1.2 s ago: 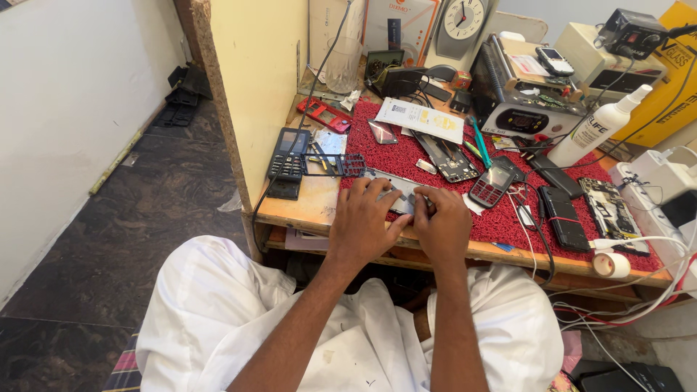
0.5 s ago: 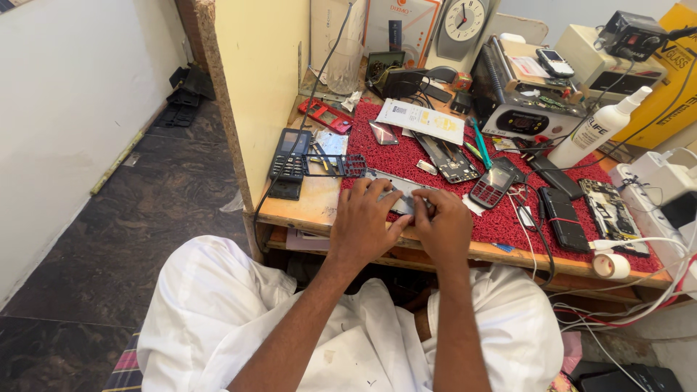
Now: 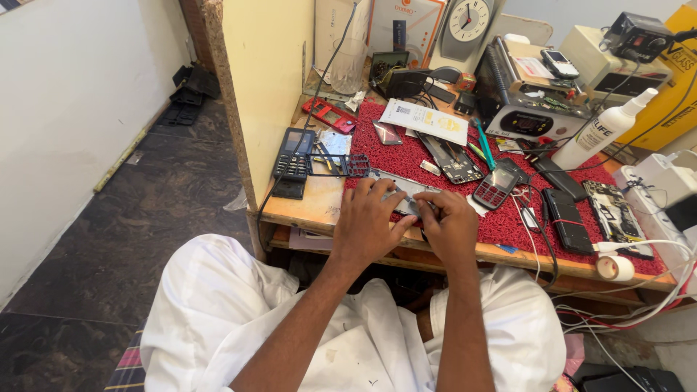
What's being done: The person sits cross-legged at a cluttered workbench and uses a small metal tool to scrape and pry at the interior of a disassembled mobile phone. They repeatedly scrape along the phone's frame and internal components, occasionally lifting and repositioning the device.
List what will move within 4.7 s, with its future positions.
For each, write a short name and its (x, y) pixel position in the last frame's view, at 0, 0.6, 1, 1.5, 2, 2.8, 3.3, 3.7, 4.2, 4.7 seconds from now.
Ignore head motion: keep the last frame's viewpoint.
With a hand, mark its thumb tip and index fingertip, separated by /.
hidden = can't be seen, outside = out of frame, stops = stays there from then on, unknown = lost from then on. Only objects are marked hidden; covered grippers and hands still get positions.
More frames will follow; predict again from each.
left hand: (413, 222)/(402, 195) (414, 221)/(402, 194) (414, 222)/(403, 194) (414, 221)/(408, 195) (413, 221)/(411, 205) (411, 220)/(410, 207) (412, 221)/(411, 208) (410, 220)/(406, 208) (395, 220)/(394, 208) (389, 223)/(390, 209)
right hand: (418, 203)/(415, 197) (423, 196)/(423, 189) (424, 194)/(423, 190) (430, 194)/(430, 190) (424, 194)/(433, 181) (425, 195)/(427, 191) (440, 205)/(433, 191) (428, 202)/(428, 192) (426, 203)/(427, 191) (426, 206)/(424, 199)

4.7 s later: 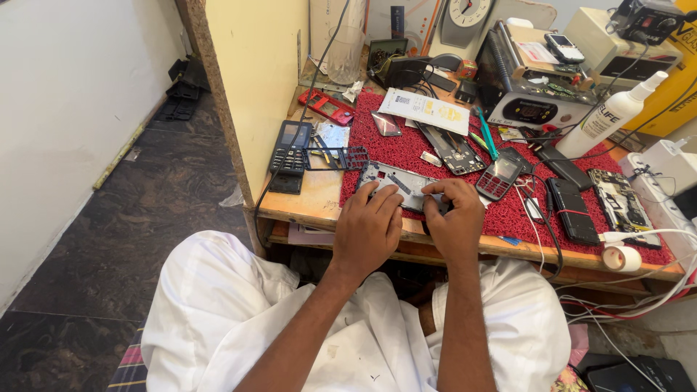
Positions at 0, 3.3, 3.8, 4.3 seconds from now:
gray disassembled phone frame: (405, 187) (417, 198) (419, 196) (414, 198)
small metal scraping tool: (437, 197) (469, 181) hidden hidden
left hand: (391, 215)/(392, 201) (422, 206)/(416, 153) (422, 218)/(401, 156) (402, 309)/(406, 279)
right hand: (428, 197)/(427, 190) (465, 180)/(469, 160) (479, 207)/(487, 197) (411, 248)/(409, 243)

